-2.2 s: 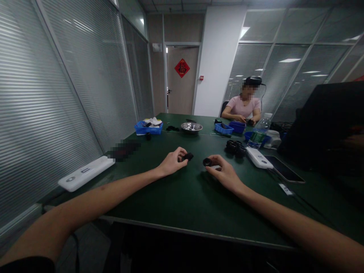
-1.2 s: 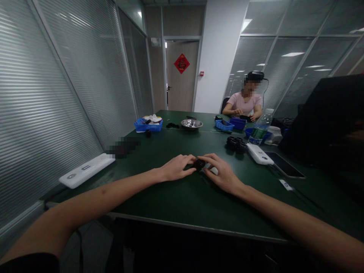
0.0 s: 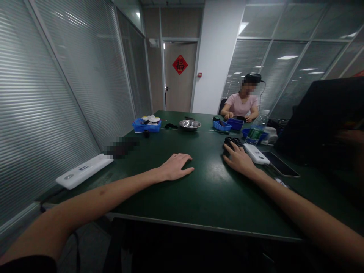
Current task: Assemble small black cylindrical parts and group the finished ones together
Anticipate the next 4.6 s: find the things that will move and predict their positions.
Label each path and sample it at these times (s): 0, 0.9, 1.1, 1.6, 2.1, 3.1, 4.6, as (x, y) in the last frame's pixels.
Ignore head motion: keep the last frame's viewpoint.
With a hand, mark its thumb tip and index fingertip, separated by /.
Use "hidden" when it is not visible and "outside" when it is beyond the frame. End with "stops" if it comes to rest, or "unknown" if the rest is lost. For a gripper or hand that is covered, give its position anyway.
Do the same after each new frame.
black cylindrical housing: (187, 163) (163, 145) hidden hidden hidden hidden hidden
black cylindrical housing: (146, 134) (146, 134) (147, 134) (148, 134) (150, 134) (194, 168) (194, 165)
left hand: (194, 169)/(193, 160) (168, 147)/(167, 144) (154, 137)/(152, 130) (149, 136)/(148, 134) (153, 136)/(152, 136) (199, 179)/(201, 170) (198, 172)/(199, 168)
right hand: (223, 156)/(225, 145) (219, 160)/(215, 151) (212, 164)/(206, 157) (212, 164)/(206, 158) (212, 164)/(206, 158) (201, 173)/(199, 167) (203, 171)/(201, 164)

